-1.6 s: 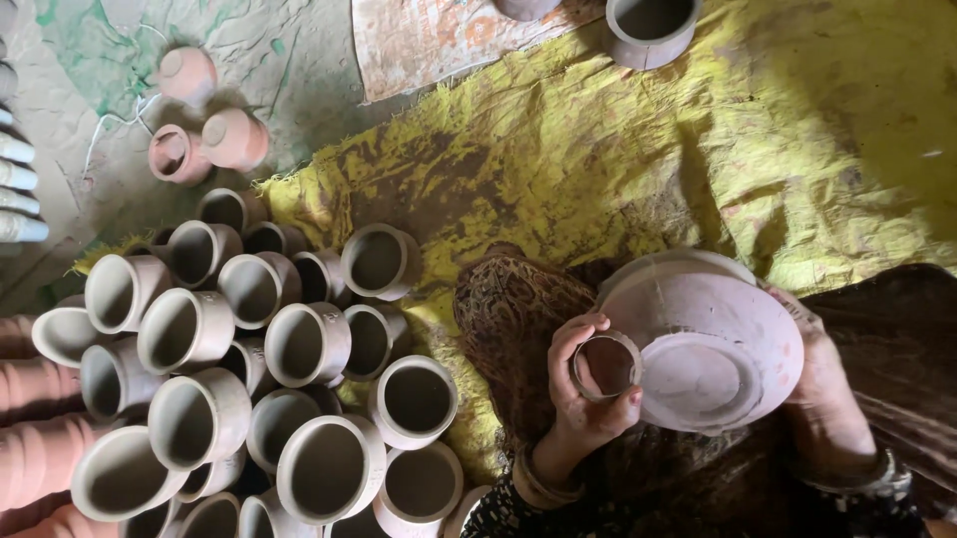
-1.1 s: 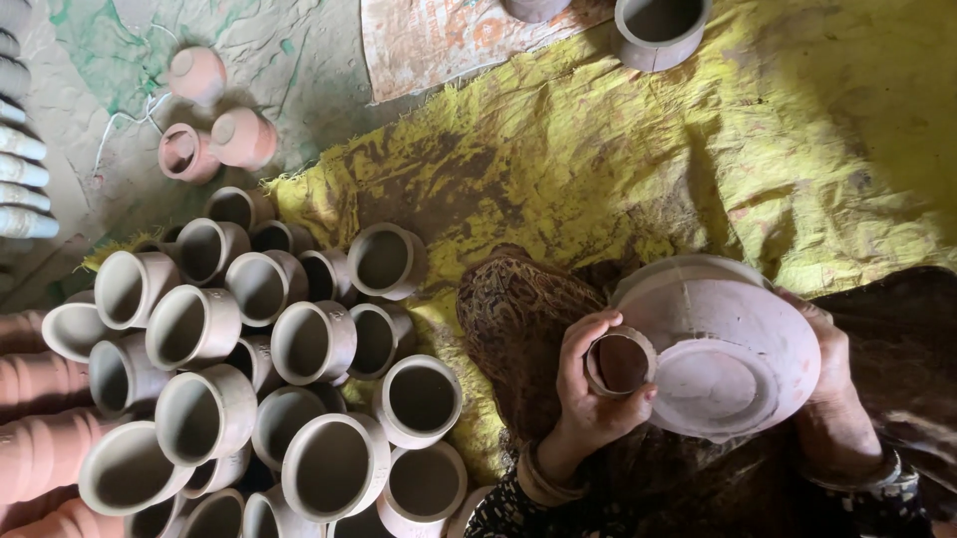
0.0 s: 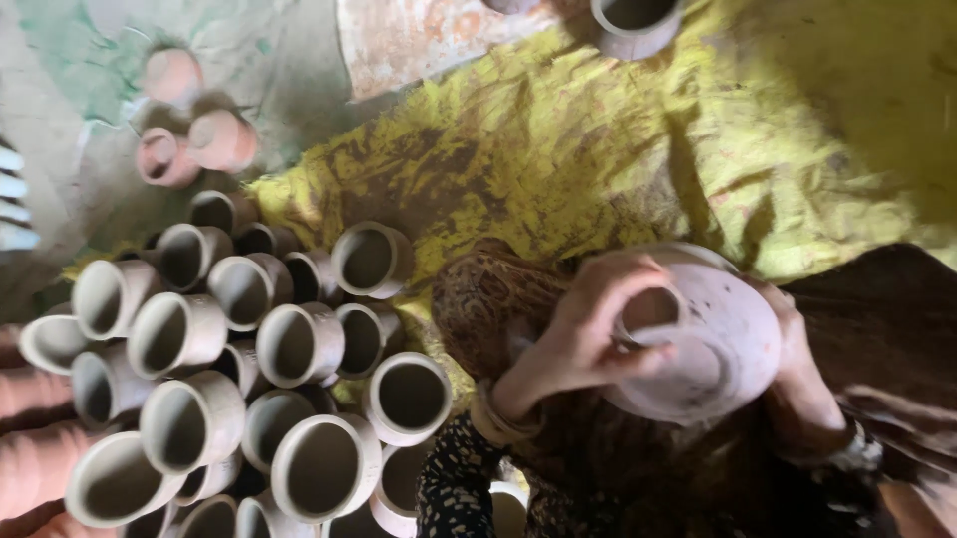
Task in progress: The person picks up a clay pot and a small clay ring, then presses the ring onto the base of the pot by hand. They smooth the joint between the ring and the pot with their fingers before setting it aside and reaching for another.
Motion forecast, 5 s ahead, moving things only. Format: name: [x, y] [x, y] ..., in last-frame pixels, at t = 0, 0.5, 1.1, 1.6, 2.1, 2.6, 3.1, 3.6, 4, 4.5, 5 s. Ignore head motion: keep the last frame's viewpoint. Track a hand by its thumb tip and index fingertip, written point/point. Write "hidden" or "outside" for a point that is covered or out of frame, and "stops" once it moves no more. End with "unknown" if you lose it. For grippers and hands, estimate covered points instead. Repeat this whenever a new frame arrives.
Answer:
wide grey clay pot: [697, 333] [669, 326] [677, 326] [664, 321] [663, 323] [631, 299] [656, 312] [627, 296] [641, 305] [629, 319] [623, 307]
small ring: [650, 315] [589, 339] [604, 322] [672, 323] [649, 311] [741, 342] [660, 285] [733, 336] [621, 224] [631, 217] [610, 268]
left hand: [669, 350]/[651, 276] [621, 363]/[580, 302] [639, 355]/[613, 286] [696, 352]/[686, 277] [671, 343]/[665, 272] [738, 355]/[763, 296] [680, 322]/[681, 249] [740, 355]/[761, 302] [639, 241]/[640, 184] [659, 231]/[642, 200] [543, 224]/[549, 221]
right hand: [747, 300]/[728, 284] [750, 271]/[713, 268] [747, 268]/[714, 271] [723, 268]/[693, 279] [726, 264]/[698, 282] [682, 293]/[680, 263] [703, 263]/[683, 256] [706, 262]/[682, 263] [700, 261]/[683, 241] [696, 255]/[673, 265] [694, 253]/[674, 239]

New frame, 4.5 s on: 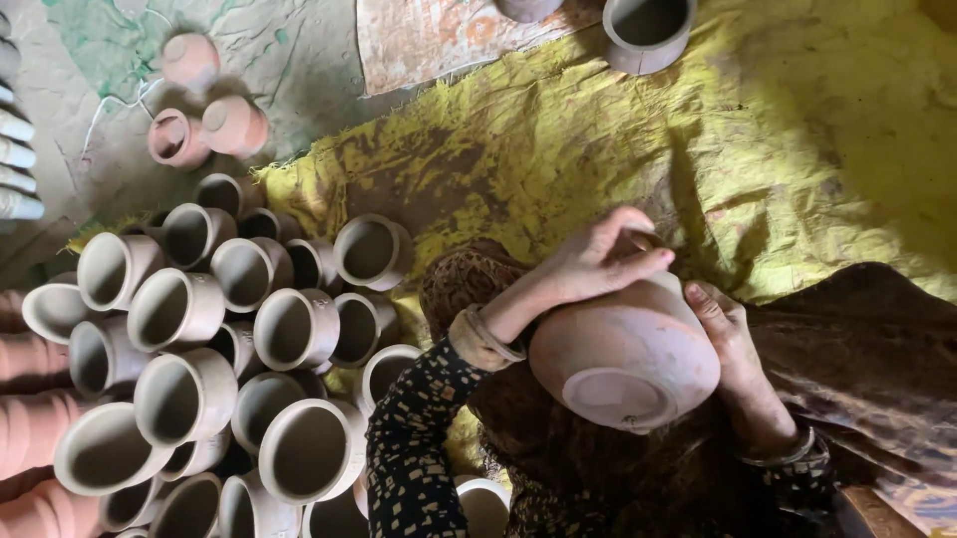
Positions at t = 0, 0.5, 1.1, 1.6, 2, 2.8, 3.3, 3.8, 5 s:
wide grey clay pot: [625, 347] [620, 334] [643, 347] [651, 351] [628, 339] [605, 356] [631, 352] [638, 372] [636, 368]
small ring: [636, 248] [611, 294] [574, 361] [628, 359] [703, 375] [566, 270] [548, 293] [573, 368] [597, 360]
left hand: [661, 264]/[648, 233] [552, 245]/[558, 244] [606, 389]/[570, 324] [658, 392]/[653, 327] [698, 406]/[721, 354] [577, 271]/[584, 275] [569, 360]/[535, 295] [602, 396]/[582, 327] [627, 395]/[624, 332]
right hand: [695, 292]/[673, 299] [694, 289]/[676, 274] [697, 278]/[667, 291] [694, 284]/[668, 295] [680, 296]/[659, 295] [681, 282]/[643, 303] [699, 310]/[677, 297] [682, 301]/[658, 312] [682, 303]/[657, 318]

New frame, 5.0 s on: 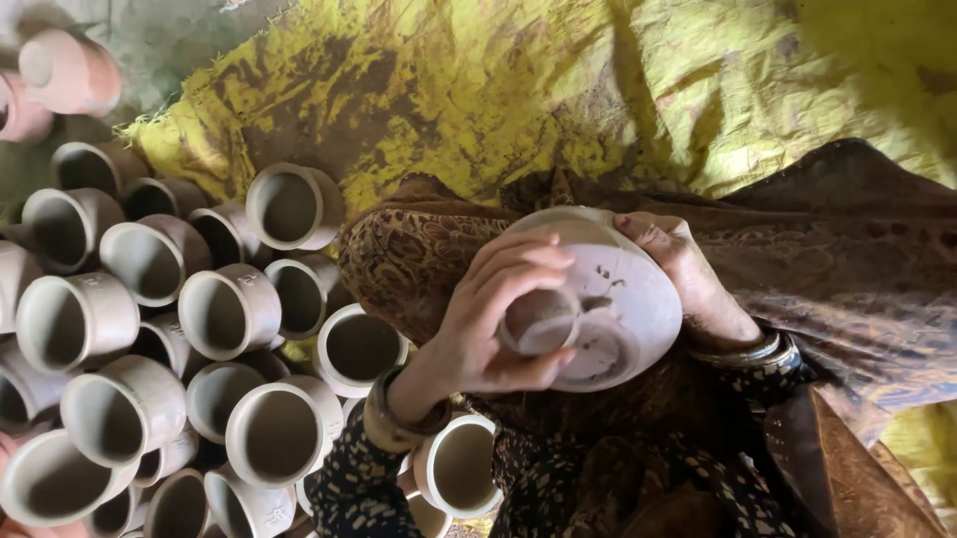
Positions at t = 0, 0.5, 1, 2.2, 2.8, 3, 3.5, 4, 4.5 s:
wide grey clay pot: [588, 299] [592, 308] [591, 320] [583, 316] [556, 320] [554, 319] [549, 314] [548, 313] [522, 304]
small ring: [538, 318] [568, 334] [572, 337] [584, 312] [504, 332] [518, 341] [577, 318] [497, 338] [591, 325]
left hand: [577, 349]/[564, 281] [606, 360]/[592, 297] [604, 371]/[601, 308] [619, 336]/[606, 272] [543, 365]/[525, 295] [552, 369]/[531, 305] [596, 333]/[582, 271] [531, 363]/[507, 301] [605, 348]/[592, 290]
right hand: [629, 218]/[604, 239] [627, 230]/[601, 244] [614, 237]/[594, 262] [598, 289]/[586, 245] [583, 249]/[560, 261] [581, 239]/[560, 259] [580, 262]/[565, 263] [577, 239]/[559, 254] [580, 239]/[557, 255]

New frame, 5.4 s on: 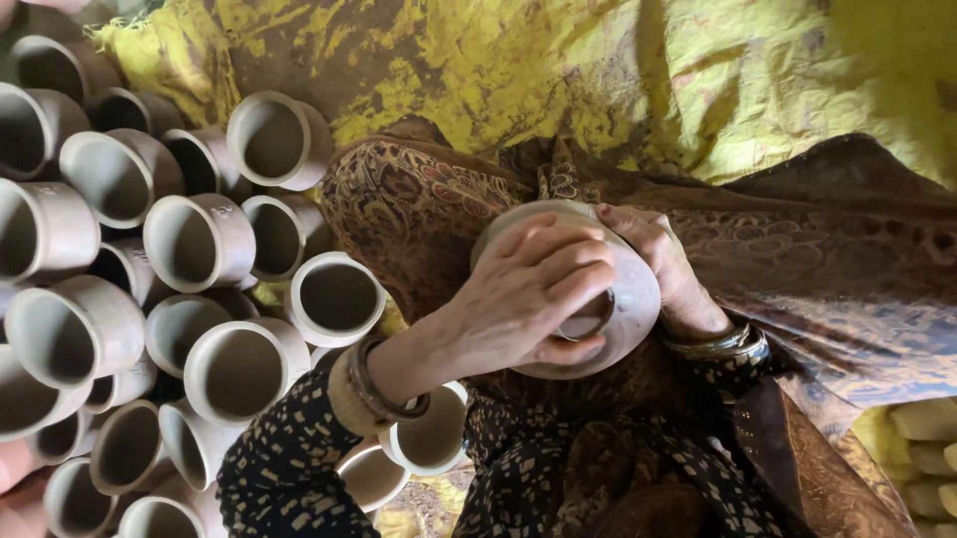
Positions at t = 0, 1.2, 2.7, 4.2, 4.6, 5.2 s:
wide grey clay pot: [568, 288] [554, 270] [546, 280] [676, 229] [678, 180] [772, 116]
small ring: [582, 309] [491, 272] [524, 313] [511, 140] outside [625, 100]
left hand: [601, 337]/[609, 271] [536, 324]/[511, 235] [578, 359]/[580, 334] [461, 131]/[518, 105] outside [616, 125]/[617, 58]
right hand: [603, 223]/[581, 219] [578, 226]/[573, 199] [591, 212]/[569, 206] [826, 173]/[754, 161] [787, 179]/[750, 155] [725, 206]/[726, 196]

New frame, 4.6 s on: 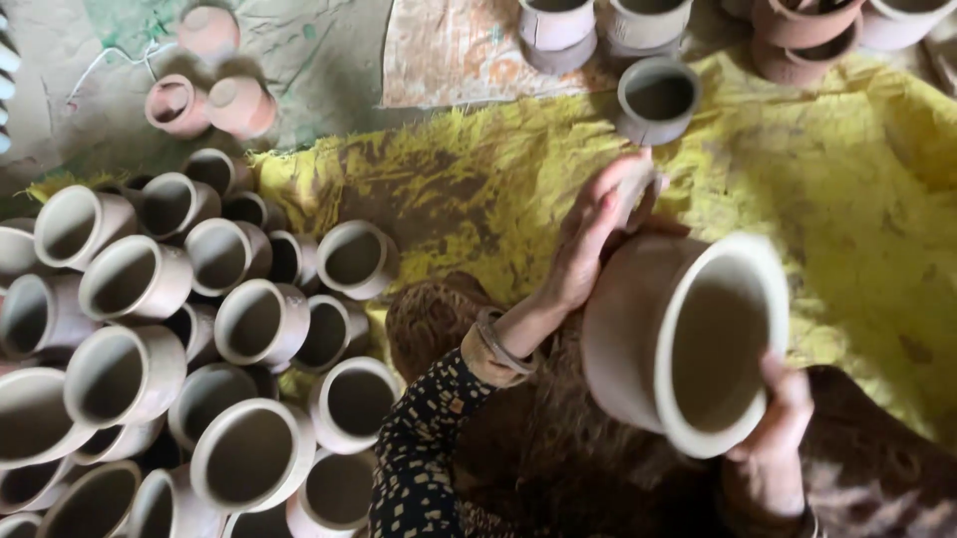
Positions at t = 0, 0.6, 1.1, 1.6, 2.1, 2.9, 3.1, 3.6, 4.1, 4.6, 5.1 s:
wide grey clay pot: [688, 342] [762, 309] [704, 318] [596, 368] [607, 351] [604, 371] [579, 378] [594, 372] [584, 372] [619, 310] [625, 348]
small ring: [634, 194] [649, 274] [624, 257] [641, 321] [571, 289] [603, 321] [595, 322] [574, 323] [589, 326] [541, 283] [554, 308]
left hand: [603, 198]/[636, 159] [640, 290]/[646, 247] [629, 275]/[641, 231] [642, 333]/[681, 309] [580, 310]/[595, 267] [617, 363]/[651, 326] [626, 360]/[664, 339] [588, 360]/[613, 315] [613, 344]/[650, 313] [561, 294]/[553, 255] [562, 331]/[571, 289]
right hand: [779, 362]/[749, 336] [724, 371]/[725, 363] [695, 383]/[748, 346] [645, 403]/[669, 325] [654, 399]/[686, 323] [642, 411]/[669, 331] [626, 412]/[644, 340] [635, 412]/[665, 333] [635, 407]/[662, 322] [642, 366]/[717, 306] [648, 398]/[679, 351]

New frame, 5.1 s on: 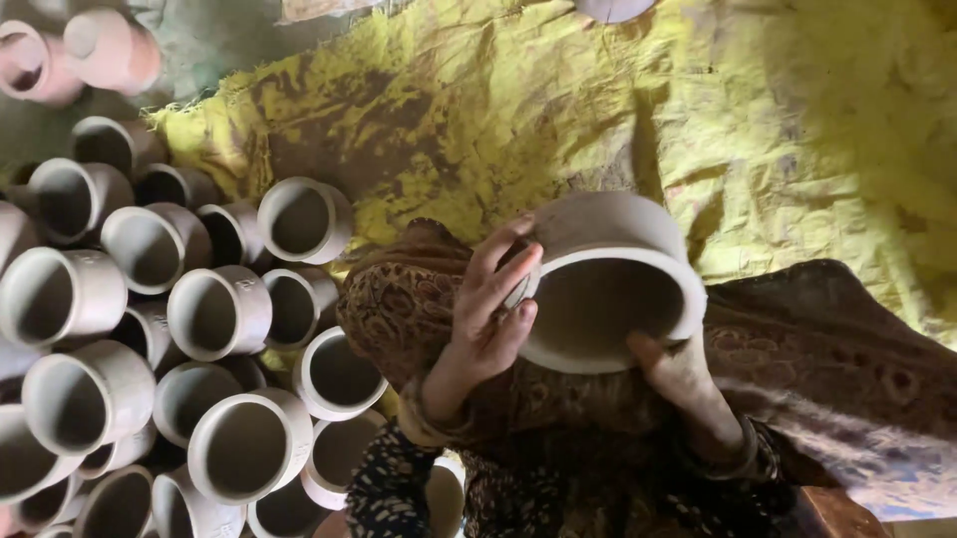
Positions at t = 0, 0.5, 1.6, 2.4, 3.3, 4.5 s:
wide grey clay pot: [609, 282] [553, 312] [586, 309] [580, 289] [591, 304] [349, 254]
small ring: [520, 276] [615, 291] [549, 291] [468, 295] [611, 256] hidden
left hand: [533, 300]/[537, 253] [628, 313]/[672, 294] [568, 321]/[605, 279] [496, 298]/[462, 257] [630, 283]/[662, 226] [356, 306]/[327, 303]
right hand: [637, 332]/[666, 278] [599, 344]/[614, 278] [621, 347]/[649, 261] [636, 325]/[722, 243] [634, 353]/[653, 258] [721, 293]/[730, 244]

